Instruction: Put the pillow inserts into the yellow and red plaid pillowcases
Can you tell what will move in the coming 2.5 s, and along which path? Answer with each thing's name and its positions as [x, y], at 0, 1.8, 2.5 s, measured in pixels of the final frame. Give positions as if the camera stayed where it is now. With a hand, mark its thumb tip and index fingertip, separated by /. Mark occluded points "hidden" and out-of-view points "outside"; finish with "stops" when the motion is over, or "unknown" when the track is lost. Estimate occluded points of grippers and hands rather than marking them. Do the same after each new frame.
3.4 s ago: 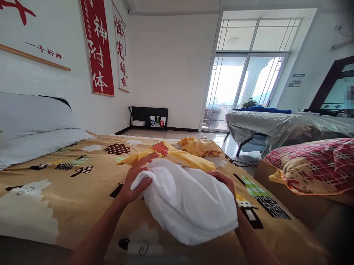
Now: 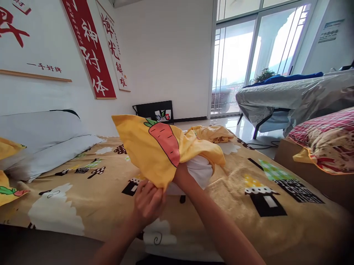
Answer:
white pillow insert: [196, 173] [155, 178] [184, 125]
yellow carrot-print pillowcase: [163, 149] [161, 144] [148, 88]
left hand: [162, 189]/[166, 192] [148, 153]/[152, 152] [93, 52]/[113, 69]
right hand: [155, 163]/[156, 155] [150, 165]/[149, 157] [176, 136]/[179, 130]

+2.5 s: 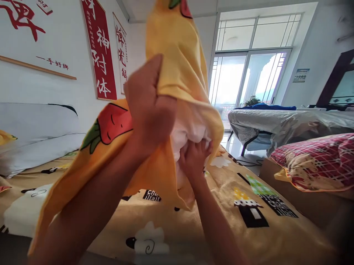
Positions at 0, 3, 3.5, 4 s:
white pillow insert: [189, 136] hidden [160, 156] [167, 174]
yellow carrot-print pillowcase: [166, 103] hidden [166, 178] [167, 183]

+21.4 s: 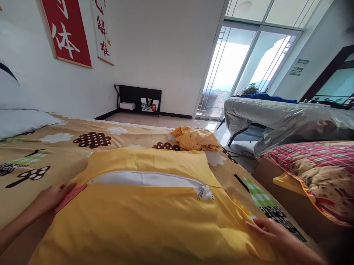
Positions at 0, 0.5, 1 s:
white pillow insert: [147, 179] [153, 168] [191, 184]
yellow carrot-print pillowcase: [149, 210] [152, 198] [178, 203]
left hand: [79, 182]/[73, 191] [75, 162]/[70, 171] [115, 176]/[114, 175]
right hand: [242, 221]/[248, 228] [224, 173]/[221, 178] unknown

